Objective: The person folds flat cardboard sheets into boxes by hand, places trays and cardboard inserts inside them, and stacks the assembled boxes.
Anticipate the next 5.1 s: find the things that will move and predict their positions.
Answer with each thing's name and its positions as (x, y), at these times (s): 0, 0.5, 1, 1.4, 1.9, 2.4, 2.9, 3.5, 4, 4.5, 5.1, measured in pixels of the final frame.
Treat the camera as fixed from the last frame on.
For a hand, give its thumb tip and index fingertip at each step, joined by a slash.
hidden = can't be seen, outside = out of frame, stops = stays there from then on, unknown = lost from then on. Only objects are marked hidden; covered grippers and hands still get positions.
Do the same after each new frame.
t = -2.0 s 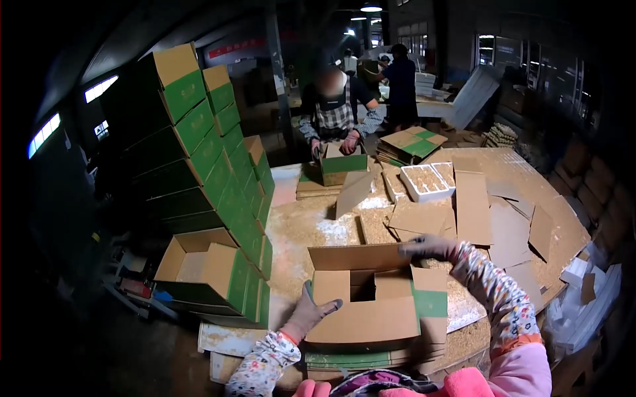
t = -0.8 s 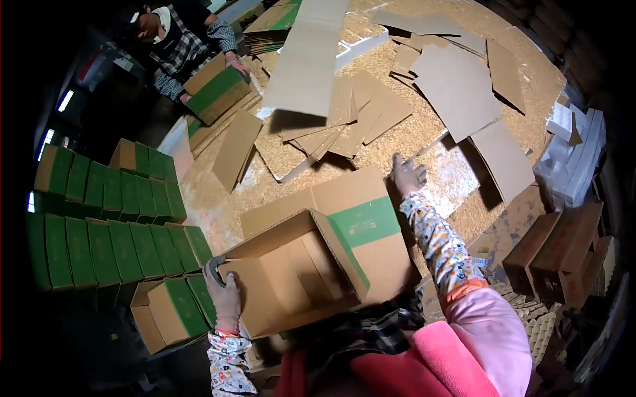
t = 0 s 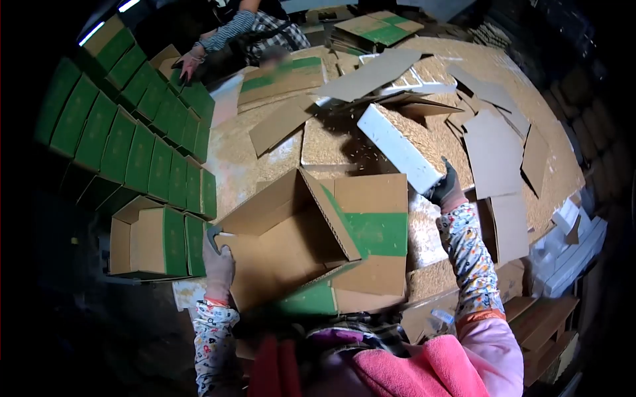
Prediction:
green and brown cardboard box: (288, 243) (328, 246) (320, 250) (327, 239) (330, 237) (330, 239) (333, 237) (331, 237) (331, 237) (331, 237) (313, 241)
white foam tray filled with husks: (407, 144) (377, 171) (316, 228) (325, 246) (325, 246) (325, 246) (325, 246) (325, 246) (325, 246) hidden hidden
cardboard insert sheet: hidden hidden (421, 151) (421, 151) (396, 178) (392, 168) (394, 143) (301, 114) (424, 123) (318, 235) (308, 245)
cardboard insert sheet: hidden hidden hidden hidden hidden hidden hidden (301, 117) (238, 162) (247, 189) (247, 189)
left hand: (222, 251)/(216, 233) (259, 187)/(264, 182) (259, 220)/(259, 191) (277, 226)/(267, 194) (276, 229)/(262, 201) (274, 234)/(259, 206) (276, 227)/(261, 201) (290, 213)/(245, 163) (220, 171)/(217, 169) (304, 271)/(309, 241) (281, 242)/(278, 237)
right hand: (442, 158)/(422, 159) (432, 180)/(424, 159) (352, 220)/(359, 192) (421, 170)/(419, 156) (388, 167)/(394, 157) (402, 190)/(406, 184) (410, 128)/(414, 126) (327, 149)/(331, 134) (447, 145)/(444, 142) (296, 290)/(301, 260) (358, 231)/(358, 215)

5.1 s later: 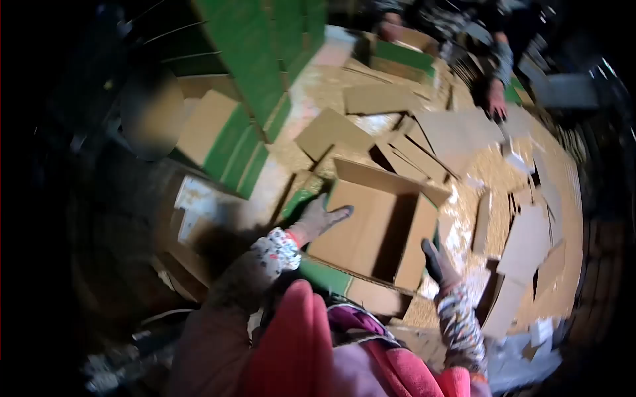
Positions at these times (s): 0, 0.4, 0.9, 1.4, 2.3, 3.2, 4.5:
green and brown cardboard box: (376, 226) (269, 140) (179, 129) (188, 94) (177, 103) stops
green and brown cardboard box: (338, 283) (338, 283) (338, 283) (338, 283) (372, 220) (420, 229) (373, 237)
cardboard insert sheet: (368, 226) (248, 139) (200, 115) (170, 100) (163, 92) stops
left hand: (348, 209)/(341, 201) (136, 141)/(130, 136) (146, 149)/(149, 139) (141, 157)/(146, 152) (313, 210)/(297, 191) (371, 192)/(359, 184) (346, 195)/(349, 170)
right hand: (423, 242)/(425, 227) (326, 172)/(313, 166) (203, 124)/(203, 125) (207, 93)/(209, 89) (414, 284)/(424, 274) (494, 243)/(502, 233) (458, 247)/(460, 236)

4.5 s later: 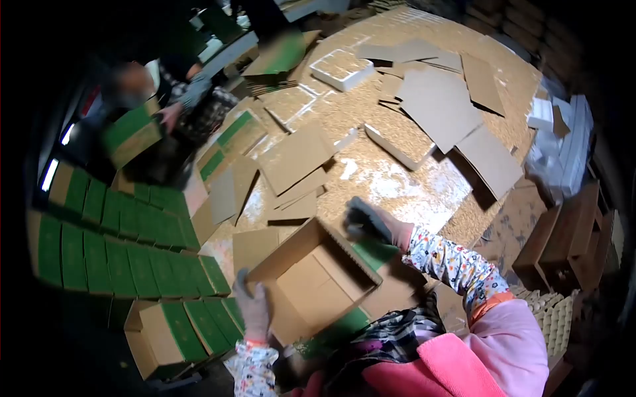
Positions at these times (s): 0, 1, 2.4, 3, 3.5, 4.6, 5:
green and brown cardboard box: (310, 283) (315, 278) (292, 285) (311, 263) (224, 262) (141, 331) (141, 331)
green and brown cardboard box: (368, 298) (368, 298) (368, 298) (368, 298) (368, 298) (308, 270) (292, 266)
white foam tray filled with husks: (400, 139) (321, 202) (321, 307) hidden hidden hidden hidden
cardboard insert sheet: (439, 107) (439, 107) (298, 264) (318, 258) (214, 263) hidden hidden
left hand: (257, 290)/(242, 276) (237, 261)/(238, 252) (284, 302)/(263, 274) (282, 277)/(267, 279) (174, 375)/(164, 371) (234, 291)/(227, 290) (211, 295)/(215, 292)
right hand: (367, 209)/(363, 198) (379, 199)/(365, 183) (346, 277)/(337, 274) (329, 230)/(330, 215) (273, 260)/(269, 250) (348, 199)/(353, 182) (355, 199)/(356, 186)

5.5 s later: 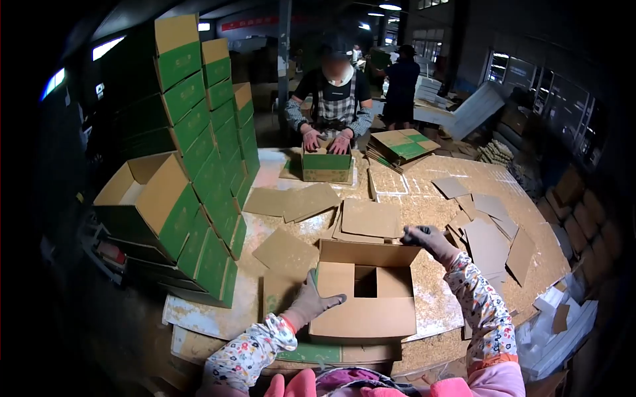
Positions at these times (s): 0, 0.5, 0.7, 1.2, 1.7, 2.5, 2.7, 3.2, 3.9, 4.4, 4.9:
green and brown cardboard box: (366, 293) (370, 293) (353, 298) (330, 307) (320, 312) (337, 297) (348, 318) (348, 301) stops
white foam tray filled with husks: hidden hidden hidden hidden hidden (376, 299) (379, 243) (346, 304) (346, 304) (346, 304) hidden
creased cardboard insert sheet: (483, 306) (483, 306) (483, 306) (486, 304) (494, 291) (401, 271) (351, 280) (367, 261) (396, 214) (401, 232) (335, 296)
cardboard insert sheet: hidden hidden hidden hidden hidden hidden hidden hidden (353, 217) (306, 188) (269, 215)
left hand: (343, 295)/(316, 266) (327, 316)/(323, 291) (288, 314)/(284, 294) (304, 272)/(301, 260) (296, 271)/(289, 256) (301, 246)/(304, 245) (304, 245)/(311, 246) (323, 244)/(328, 232) (367, 212)/(373, 188) (316, 210)/(308, 192) (332, 306)/(339, 291)
right hand: (402, 241)/(399, 239) (437, 271)/(405, 271) (386, 283)/(393, 269) (494, 317)/(502, 327) (505, 300)/(502, 301) (442, 283)/(436, 268) (389, 270)/(385, 262) (411, 239)/(412, 235) (434, 186)/(432, 181) (446, 225)/(443, 223) (368, 289)/(363, 274)

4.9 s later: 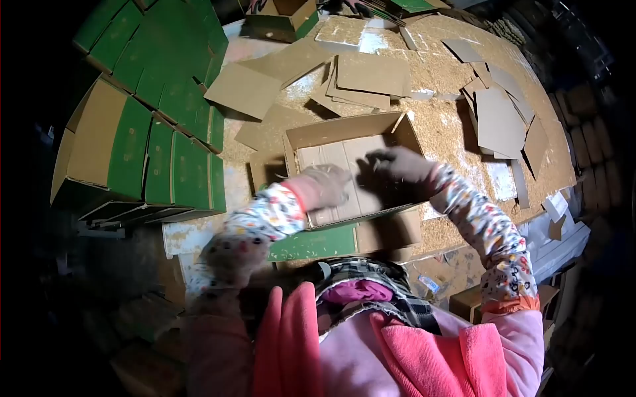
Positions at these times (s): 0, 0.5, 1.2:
green and brown cardboard box: (356, 171) (342, 167) (75, 151)
left hand: (341, 193)/(347, 171) (305, 170)/(296, 166) (75, 213)/(72, 214)
right hand: (385, 165)/(376, 145) (386, 163)/(385, 145) (84, 118)/(97, 116)

